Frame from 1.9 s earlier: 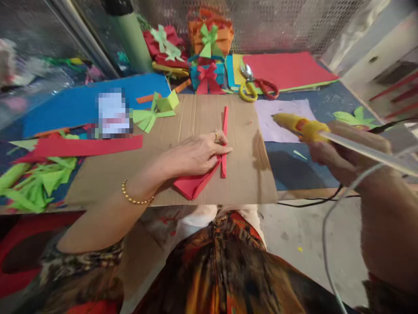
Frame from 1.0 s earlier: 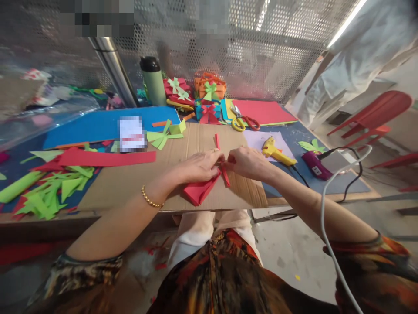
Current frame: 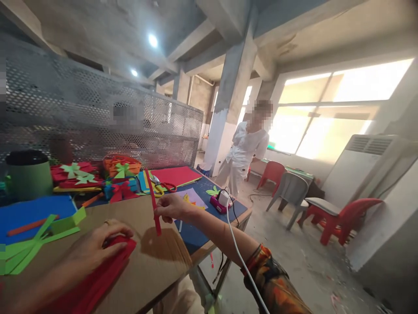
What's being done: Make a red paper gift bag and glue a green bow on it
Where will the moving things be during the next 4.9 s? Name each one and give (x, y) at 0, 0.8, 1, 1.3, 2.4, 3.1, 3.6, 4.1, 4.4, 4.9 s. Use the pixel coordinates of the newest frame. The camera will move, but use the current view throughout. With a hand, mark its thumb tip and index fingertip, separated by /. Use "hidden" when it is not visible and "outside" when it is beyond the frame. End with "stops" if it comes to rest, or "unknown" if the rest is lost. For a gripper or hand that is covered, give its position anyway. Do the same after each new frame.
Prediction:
narrow red paper strip: (153, 202) (165, 179) (164, 182) (149, 195) (149, 197) (178, 188) (177, 190) (176, 192) stops
folded red paper bag: (91, 281) (118, 261) (117, 263) (118, 264) (121, 256) (120, 264) (121, 268) (119, 269) (119, 271) (118, 272)
left hand: (128, 238)/(132, 241) (125, 243)/(134, 230) (126, 244)/(132, 234) (126, 245)/(133, 236) (126, 239)/(139, 234) (126, 239)/(135, 240) stops
right hand: (151, 215)/(157, 212) (149, 201)/(161, 200) (149, 206)/(158, 208) (145, 220)/(152, 220) (140, 230)/(148, 232) (147, 214)/(157, 215) (145, 219)/(156, 218) (139, 227)/(155, 222) (140, 227)/(153, 225) (139, 229)/(153, 226)

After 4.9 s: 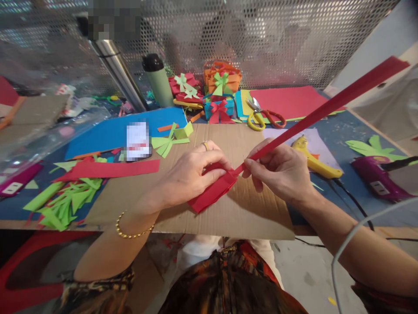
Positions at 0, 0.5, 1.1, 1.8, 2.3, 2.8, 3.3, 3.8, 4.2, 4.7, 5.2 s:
narrow red paper strip: (315, 116) (311, 117) (319, 122) (313, 132) (314, 131) (281, 117) (278, 120) (276, 125) (272, 126) (231, 100) (217, 112)
folded red paper bag: (212, 191) (213, 192) (218, 192) (218, 192) (217, 192) (216, 187) (212, 187) (208, 190) (205, 191) (203, 182) (209, 185)
left hand: (223, 168)/(230, 172) (224, 169)/(230, 172) (224, 169)/(232, 175) (222, 169)/(231, 175) (223, 169)/(228, 177) (220, 165)/(229, 169) (220, 169)/(230, 163) (229, 176)/(234, 163) (227, 179)/(236, 164) (216, 158)/(217, 139) (222, 156)/(217, 141)
right hand: (235, 163)/(251, 165) (233, 163)/(249, 165) (236, 163)/(251, 166) (237, 165)/(253, 168) (237, 166)/(251, 169) (228, 167)/(239, 170) (227, 168)/(237, 176) (225, 172)/(233, 178) (223, 173)/(231, 179) (225, 195)/(203, 190) (225, 171)/(221, 173)

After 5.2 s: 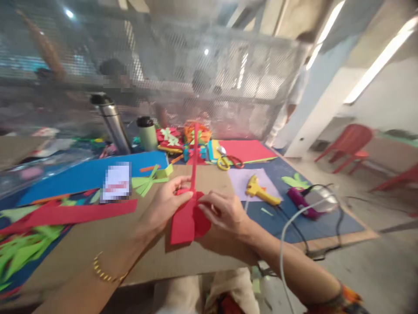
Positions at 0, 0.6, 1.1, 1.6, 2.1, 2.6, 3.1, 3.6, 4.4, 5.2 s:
narrow red paper strip: (195, 159) (208, 161) (222, 159) (223, 159) (225, 158) (224, 156) (224, 157) (227, 161) (217, 237) (223, 221)
folded red paper bag: (188, 218) (202, 217) (202, 219) (201, 219) (202, 219) (203, 221) (202, 221) (201, 220) (194, 217) (196, 215)
left hand: (199, 191)/(195, 179) (204, 198)/(204, 184) (204, 198)/(206, 188) (206, 202)/(206, 188) (206, 202)/(208, 190) (208, 202)/(209, 192) (208, 203)/(210, 193) (206, 199)/(206, 191) (197, 198)/(202, 187) (195, 196)/(202, 187)
right hand: (201, 203)/(199, 206) (205, 192)/(206, 193) (207, 191)/(210, 194) (207, 192)/(210, 196) (209, 192)/(214, 198) (210, 192)/(217, 198) (211, 193)/(218, 198) (209, 194)/(212, 200) (205, 202)/(203, 206) (206, 209)/(206, 211)

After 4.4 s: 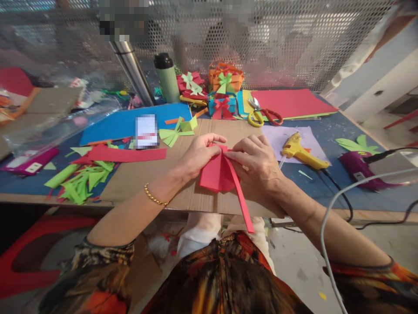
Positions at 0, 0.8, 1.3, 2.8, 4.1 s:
narrow red paper strip: (239, 190) (247, 178) (247, 176) (223, 170) (253, 163)
folded red paper bag: (217, 171) (219, 169) (220, 170) (210, 143) (218, 154)
left hand: (220, 153)/(226, 142) (218, 151)/(226, 143) (218, 150)/(227, 142) (207, 120)/(202, 113) (225, 152)/(214, 147)
right hand: (229, 157)/(227, 161) (231, 164)/(229, 167) (229, 169)/(227, 167) (229, 151)/(229, 131) (234, 156)/(241, 168)

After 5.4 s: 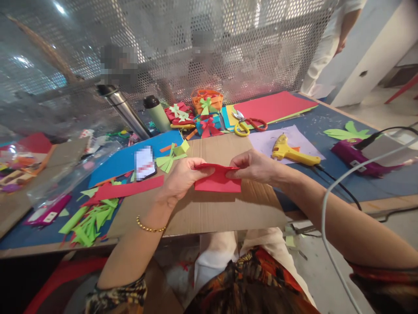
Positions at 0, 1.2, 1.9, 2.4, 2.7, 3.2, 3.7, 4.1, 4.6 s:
narrow red paper strip: (227, 168) (257, 169) (254, 164) (246, 137) (231, 136) (239, 145) (230, 145) (218, 136) (228, 138)
folded red paper bag: (217, 178) (224, 192) (217, 184) (221, 169) (219, 160) (216, 161) (212, 161) (205, 151) (207, 148)
left hand: (221, 172)/(212, 173) (231, 190)/(228, 186) (229, 183)/(233, 170) (237, 170)/(232, 165) (235, 156)/(224, 164) (232, 162)/(220, 169) (224, 158)/(220, 163) (217, 149)/(212, 156) (213, 148)/(213, 150)
right hand: (225, 177)/(231, 180) (232, 182)/(218, 179) (231, 181)/(229, 182) (233, 162)/(236, 165) (240, 149)/(240, 149) (233, 158)/(230, 160) (230, 158)/(225, 161) (263, 106)/(260, 115) (233, 128)/(237, 123)

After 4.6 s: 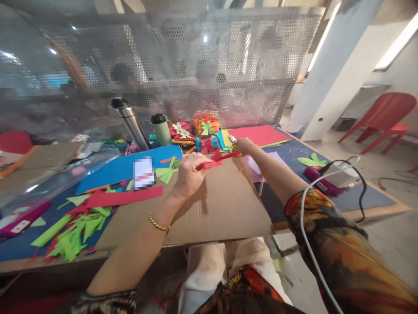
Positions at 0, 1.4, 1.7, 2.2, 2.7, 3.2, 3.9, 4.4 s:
narrow red paper strip: (227, 156) (223, 152) (226, 155) (226, 154) (224, 155) (205, 160) stops
folded red paper bag: (208, 163) (202, 173) (203, 173) (205, 173) (203, 176) (205, 171) (216, 171) (216, 177)
scissors with yellow and red handles: (236, 142) (244, 178) (245, 180) (248, 179) (248, 180) (242, 171) (236, 173) (236, 173)
left hand: (214, 163)/(214, 165) (210, 173)/(207, 176) (213, 174)/(212, 176) (217, 176)/(215, 176) (210, 177)/(211, 179) (214, 173)/(206, 179) (218, 172)/(218, 175) (218, 177)/(218, 182)
right hand: (228, 149)/(231, 145) (230, 186)/(234, 181) (230, 188)/(234, 183) (235, 189)/(234, 187) (232, 189)/(235, 185) (226, 174)/(229, 170) (231, 168)/(226, 173) (228, 176)/(223, 180)

